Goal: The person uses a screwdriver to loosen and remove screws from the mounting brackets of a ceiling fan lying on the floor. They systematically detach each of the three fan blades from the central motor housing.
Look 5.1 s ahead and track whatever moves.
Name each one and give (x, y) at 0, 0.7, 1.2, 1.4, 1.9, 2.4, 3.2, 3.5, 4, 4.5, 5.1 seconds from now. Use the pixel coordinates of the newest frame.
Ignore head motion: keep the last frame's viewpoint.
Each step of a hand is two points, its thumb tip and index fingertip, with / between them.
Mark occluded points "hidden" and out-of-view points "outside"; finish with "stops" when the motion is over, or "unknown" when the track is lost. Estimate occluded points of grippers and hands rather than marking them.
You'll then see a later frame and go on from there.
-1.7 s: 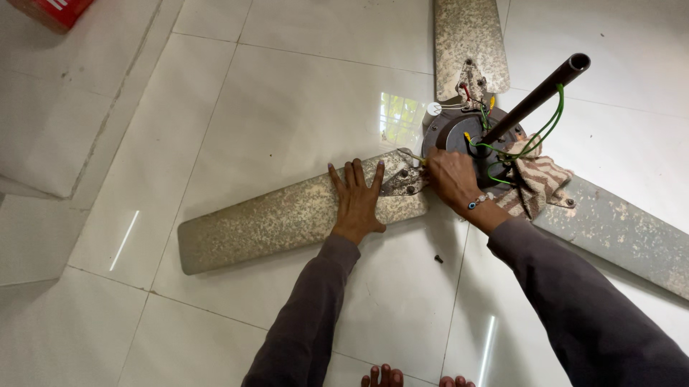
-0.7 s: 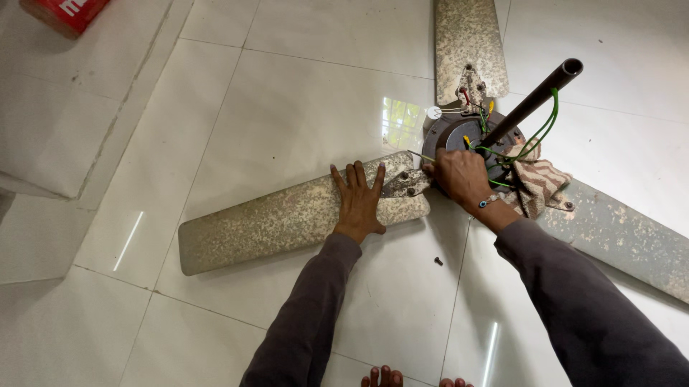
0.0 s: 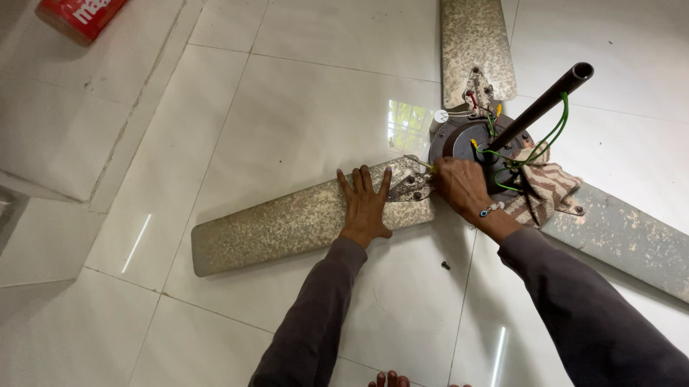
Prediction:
yellow-handled screwdriver: (430, 168) (429, 166) (431, 169) (428, 173) (433, 169) (430, 178) (457, 247) (448, 258) (478, 262) (604, 220) (595, 220)
speckled fan blade with bracket: (312, 220) (312, 221) (308, 220) (307, 220) (309, 221) (309, 219) (307, 243) (304, 258) stops
left hand: (388, 239)/(387, 168) (386, 240)/(385, 169) (383, 242)/(385, 171) (383, 241)/(386, 171) (382, 242)/(386, 171) (383, 241)/(388, 171) (371, 267)/(370, 195) (378, 280)/(371, 211) (381, 280)/(373, 214) (457, 223)/(492, 210) (494, 208)/(515, 201)
right hand: (438, 177)/(447, 174) (442, 171)/(449, 172) (434, 176)/(453, 175) (440, 173)/(443, 171) (437, 179)/(449, 172) (444, 174)/(442, 174) (459, 255)/(462, 249) (445, 264)/(448, 257) (470, 264)/(473, 258) (586, 227)/(608, 220) (588, 229)/(602, 229)

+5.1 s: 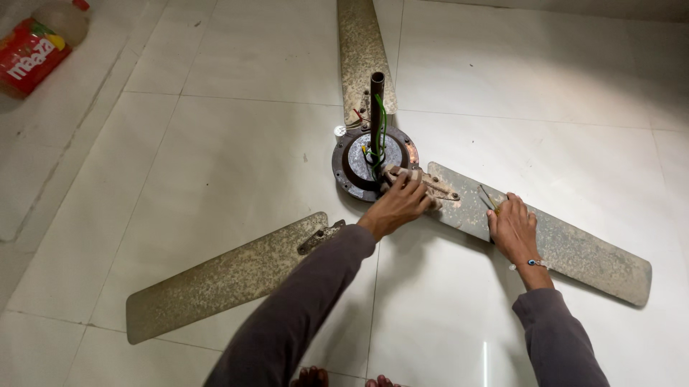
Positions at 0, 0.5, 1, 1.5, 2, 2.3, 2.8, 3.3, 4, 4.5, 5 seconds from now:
yellow-handled screwdriver: (494, 204) (488, 215) (491, 213) (487, 227) (477, 219) (435, 182) (423, 168) (426, 173) stops
brown striped cloth: (415, 184) (304, 181) (318, 177) (322, 177) (329, 183) stops
left hand: (407, 203)/(422, 194) (317, 193)/(328, 181) (342, 214)/(344, 177) (339, 222)/(345, 193) (365, 233)/(390, 201) (364, 245)/(390, 205) (365, 239)/(394, 209) stops
right hand: (489, 213)/(501, 211) (484, 219)/(498, 215) (482, 225)/(497, 224) (483, 233)/(495, 237) (477, 229)/(482, 236) (445, 175)/(450, 179) (424, 173)/(430, 168) (426, 178)/(430, 172) (422, 185)/(435, 193) (421, 162)/(431, 168) (434, 169)/(440, 169)

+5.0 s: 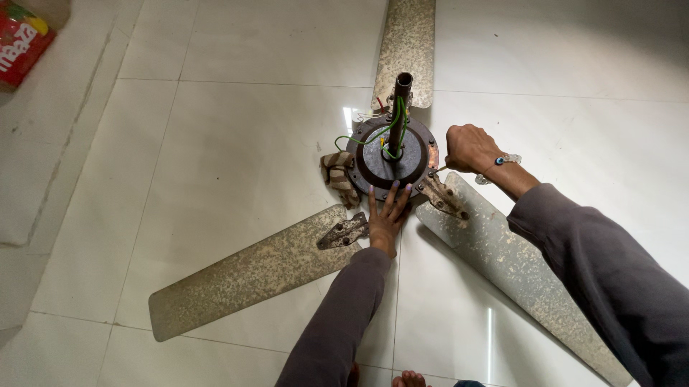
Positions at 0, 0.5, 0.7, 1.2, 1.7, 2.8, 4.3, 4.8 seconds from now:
right hand: (456, 157)/(463, 159) (453, 153)/(445, 152) (458, 153)/(453, 158) (457, 158)/(461, 161) (445, 150)/(443, 160) (454, 158)/(447, 160) (457, 147)/(451, 152) (440, 160)/(466, 157)

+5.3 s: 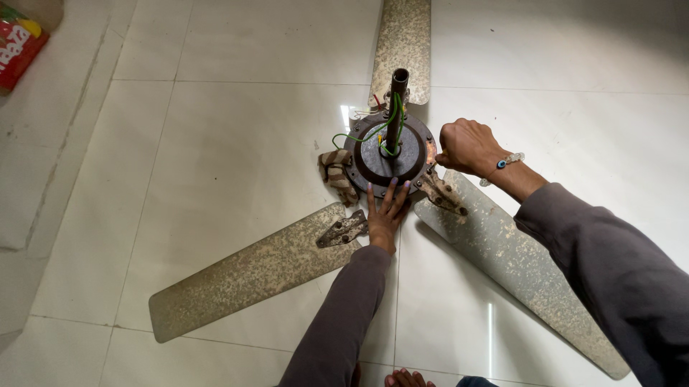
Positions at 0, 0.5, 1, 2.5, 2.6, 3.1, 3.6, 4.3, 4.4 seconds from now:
right hand: (444, 156)/(458, 155) (452, 152)/(450, 149) (440, 156)/(467, 153) (436, 155)/(459, 153) (437, 155)/(456, 150) (446, 147)/(457, 149) (432, 150)/(455, 150) (455, 143)/(451, 147) (450, 146)/(453, 150)

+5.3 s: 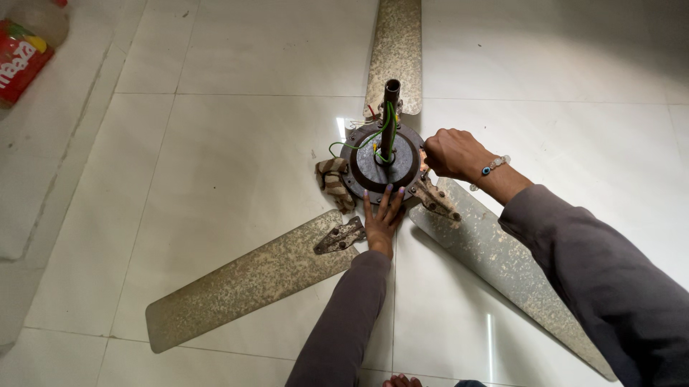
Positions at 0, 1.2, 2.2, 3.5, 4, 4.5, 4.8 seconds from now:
yellow-handled screwdriver: (428, 170) (427, 171) (432, 173) (449, 160) (386, 245) (428, 217) (443, 193)
small dark screw: (423, 176) (419, 182) (423, 184) (434, 173) (376, 255) hidden hidden
left hand: (369, 244)/(405, 207) (382, 236)/(400, 212) (388, 242)/(406, 213) (392, 251)/(404, 221) (353, 274)/(361, 241) (388, 252)/(401, 218) (390, 243)/(410, 200)
right hand: (434, 157)/(444, 162) (419, 186)/(430, 183) (421, 185)/(430, 184) (434, 178)/(439, 174) (379, 261)/(379, 253) (428, 224)/(431, 211) (441, 194)/(439, 187)

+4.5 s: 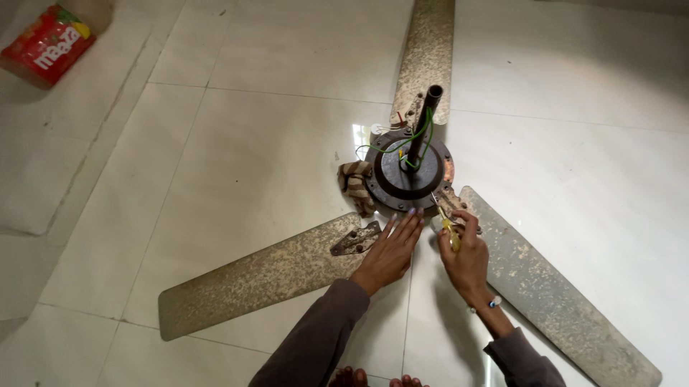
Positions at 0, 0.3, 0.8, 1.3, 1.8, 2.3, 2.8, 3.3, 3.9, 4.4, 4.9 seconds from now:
yellow-handled screwdriver: (447, 224) (463, 201) (461, 196) (456, 195) (452, 193) (453, 193) (444, 194) (448, 191) (451, 189) (443, 193) (441, 193)
left hand: (404, 256)/(419, 222) (406, 246)/(429, 205) (408, 248)/(430, 203) stops
right hand: (446, 230)/(450, 217) (460, 202)/(459, 194) (464, 199)/(464, 194) (458, 194)/(456, 190) (454, 193)/(453, 187) (460, 194)/(469, 201) (457, 194)/(462, 198) (478, 179)/(466, 190) (448, 185)/(446, 184) (461, 179)/(460, 188) (445, 191)/(461, 192)

